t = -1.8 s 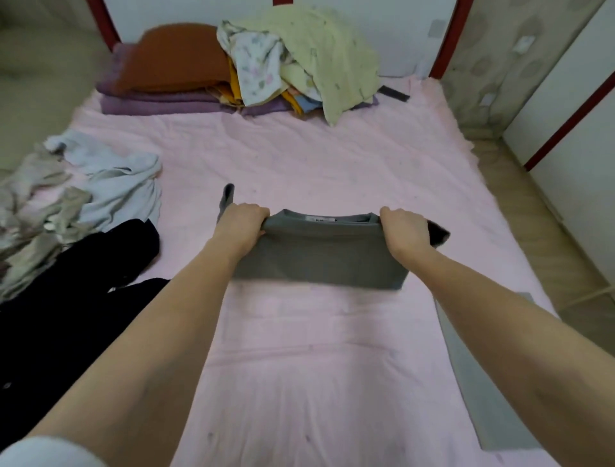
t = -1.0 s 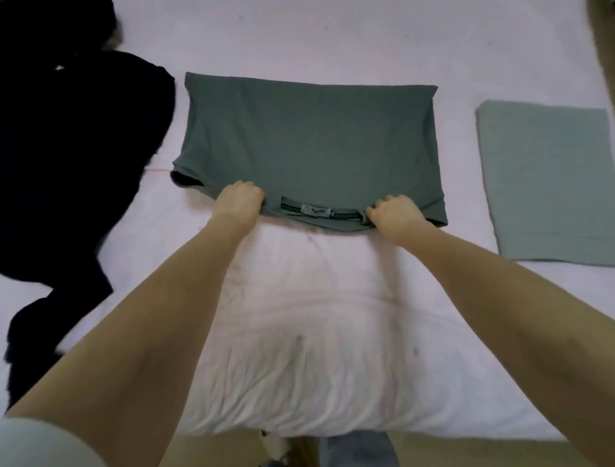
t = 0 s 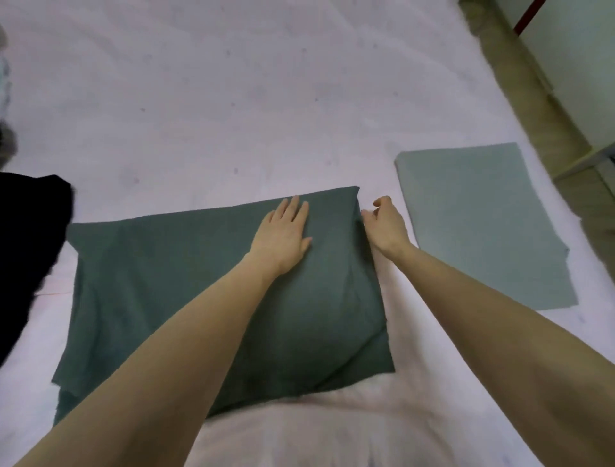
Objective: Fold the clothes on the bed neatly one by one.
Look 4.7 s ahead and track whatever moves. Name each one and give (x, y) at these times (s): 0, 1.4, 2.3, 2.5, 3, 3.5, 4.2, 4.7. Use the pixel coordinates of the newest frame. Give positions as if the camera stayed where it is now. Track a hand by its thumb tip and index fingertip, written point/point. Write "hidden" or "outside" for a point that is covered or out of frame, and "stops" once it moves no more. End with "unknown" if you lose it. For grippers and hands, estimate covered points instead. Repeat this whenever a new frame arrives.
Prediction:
dark green sweatshirt: (255, 303) (219, 281) (210, 294) (233, 299) (256, 290) (239, 309) (298, 289) (308, 287)
left hand: (311, 233)/(304, 197) (105, 217)/(102, 219) (135, 262)/(134, 237) (167, 251)/(166, 227) (178, 274)/(169, 256) (166, 279)/(172, 257) (344, 254)/(331, 228) (324, 302)/(332, 253)
right hand: (365, 208)/(375, 202) (145, 250)/(164, 220) (169, 243)/(189, 222) (207, 211)/(221, 202) (217, 294)/(225, 279) (175, 337)/(202, 306) (334, 296)/(338, 291) (357, 287)/(363, 285)

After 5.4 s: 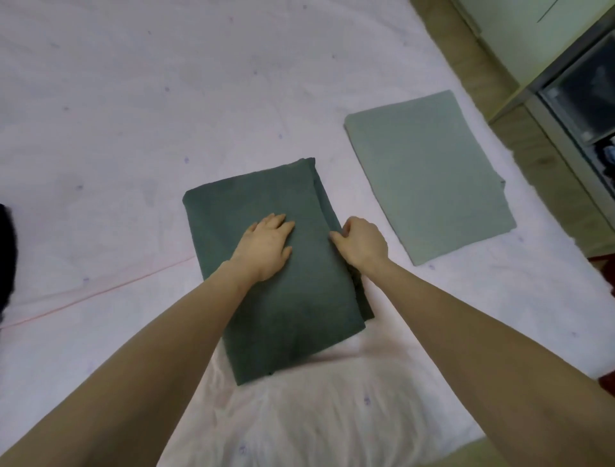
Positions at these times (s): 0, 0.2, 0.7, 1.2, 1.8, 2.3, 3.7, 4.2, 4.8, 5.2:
dark green sweatshirt: (283, 270) (284, 266) (280, 264) (284, 263) (281, 255) (278, 251) (271, 236) (272, 227) (398, 151) (439, 123)
left hand: (291, 244)/(292, 216) (251, 192)/(251, 165) (244, 183)/(241, 182) (229, 177)/(214, 188) (273, 248)/(248, 211) (246, 289)/(201, 275) (229, 228)/(230, 221) (243, 219)/(228, 213) (366, 141)/(350, 139) (419, 110)/(397, 112)
right hand: (334, 233)/(343, 238) (303, 174)/(314, 169) (289, 169)/(301, 162) (304, 162)/(309, 164) (331, 260)/(339, 246) (335, 269)/(354, 267) (289, 209)/(292, 206) (279, 200)/(281, 197) (422, 113)/(419, 121) (456, 83)/(462, 95)

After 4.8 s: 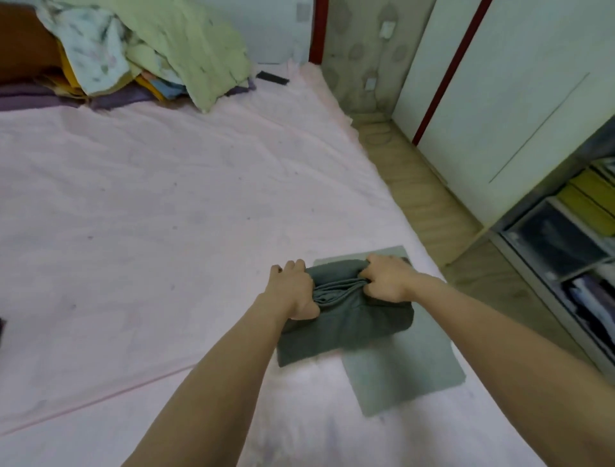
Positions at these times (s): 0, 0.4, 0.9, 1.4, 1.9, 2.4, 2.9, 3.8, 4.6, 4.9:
dark green sweatshirt: (344, 310) (415, 266) (401, 264) (425, 300) (433, 342) (452, 330) (422, 305) (329, 381) stops
left hand: (316, 302)/(306, 295) (369, 272)/(354, 268) (359, 274)/(353, 262) (391, 344)/(390, 338) (392, 392)/(393, 376) (390, 302)/(378, 282) (355, 259)/(342, 257) (367, 279)/(350, 257) outside unknown
right hand: (361, 284)/(362, 287) (398, 253)/(406, 261) (392, 260)/(391, 256) (460, 346)/(451, 340) (449, 378)/(436, 372) (428, 284)/(417, 267) (406, 246)/(403, 248) (387, 260)/(390, 241) outside outside

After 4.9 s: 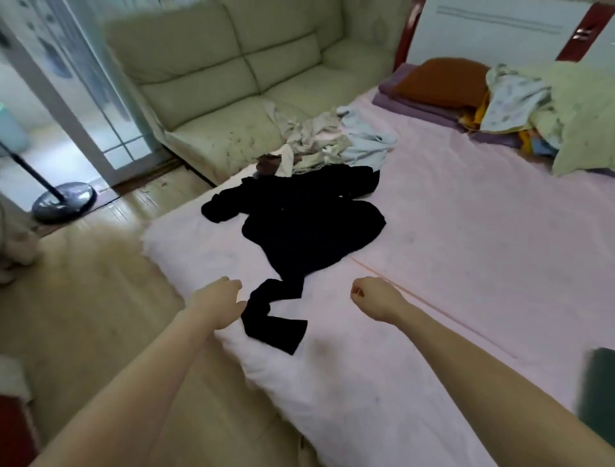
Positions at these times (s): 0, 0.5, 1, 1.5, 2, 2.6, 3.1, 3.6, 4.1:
black long-sleeve top: (307, 236) (307, 236) (300, 234) (292, 236) (306, 249) (321, 220) (333, 200) (339, 222) (333, 231)
left hand: (246, 297)/(239, 283) (262, 283)/(255, 267) (262, 262)/(264, 266) (250, 239)/(233, 247) (283, 235)/(272, 246) (306, 150)/(287, 157) (314, 72)/(319, 81) (264, 116)/(262, 129) (334, 155)/(326, 151)
right hand: (357, 291)/(357, 298) (293, 283)/(288, 265) (288, 262)/(287, 262) (282, 264)/(284, 263) (329, 273)/(329, 278) (316, 109)/(315, 115) (317, 198)/(339, 171) (376, 152)/(368, 165) (349, 111)/(339, 129)

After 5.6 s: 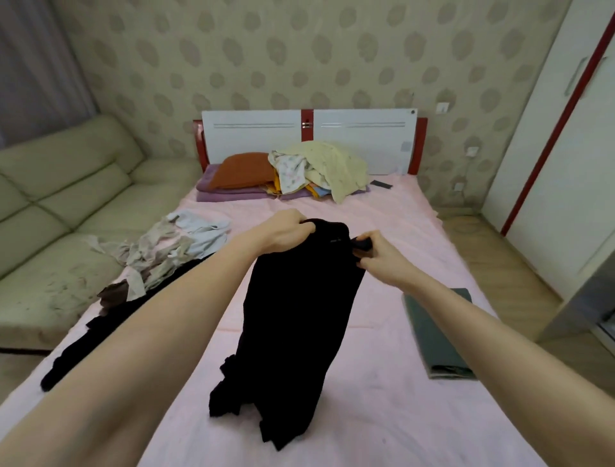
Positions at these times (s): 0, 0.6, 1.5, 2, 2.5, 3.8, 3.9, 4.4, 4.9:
black long-sleeve top: (293, 323) (280, 397) outside outside outside outside outside outside outside
left hand: (312, 225)/(303, 241) (268, 259)/(269, 284) (291, 444)/outside outside outside (233, 424)/(246, 464) (245, 438)/(253, 461) outside outside
right hand: (363, 258)/(358, 248) (366, 259)/(355, 271) outside/(362, 464) outside outside outside/(272, 456) outside/(250, 464) (316, 448)/(314, 451) outside/(275, 462)

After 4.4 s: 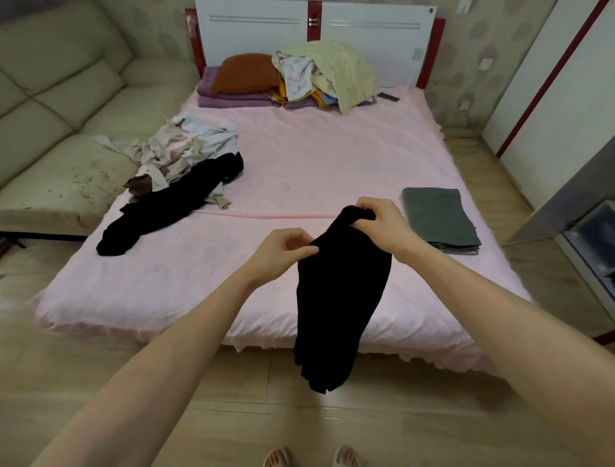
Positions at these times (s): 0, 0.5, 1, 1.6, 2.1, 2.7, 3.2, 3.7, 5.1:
black long-sleeve top: (338, 294) (338, 300) (333, 301) (327, 303) (310, 321) (330, 299) (327, 299) (305, 279) (308, 279)
left hand: (313, 249)/(315, 252) (322, 236)/(311, 239) (323, 248)/(314, 264) (297, 249)/(267, 251) (332, 231)/(308, 234) (310, 227)/(296, 228) (341, 234)/(345, 220) (320, 192)/(311, 197) (278, 187)/(273, 191)
right hand: (355, 221)/(354, 223) (330, 251)/(328, 230) (360, 215)/(341, 215) (357, 234)/(362, 238) (338, 226)/(333, 224) (358, 258)/(381, 257) (333, 218)/(345, 236) (331, 241)/(334, 240) (346, 222)/(368, 232)

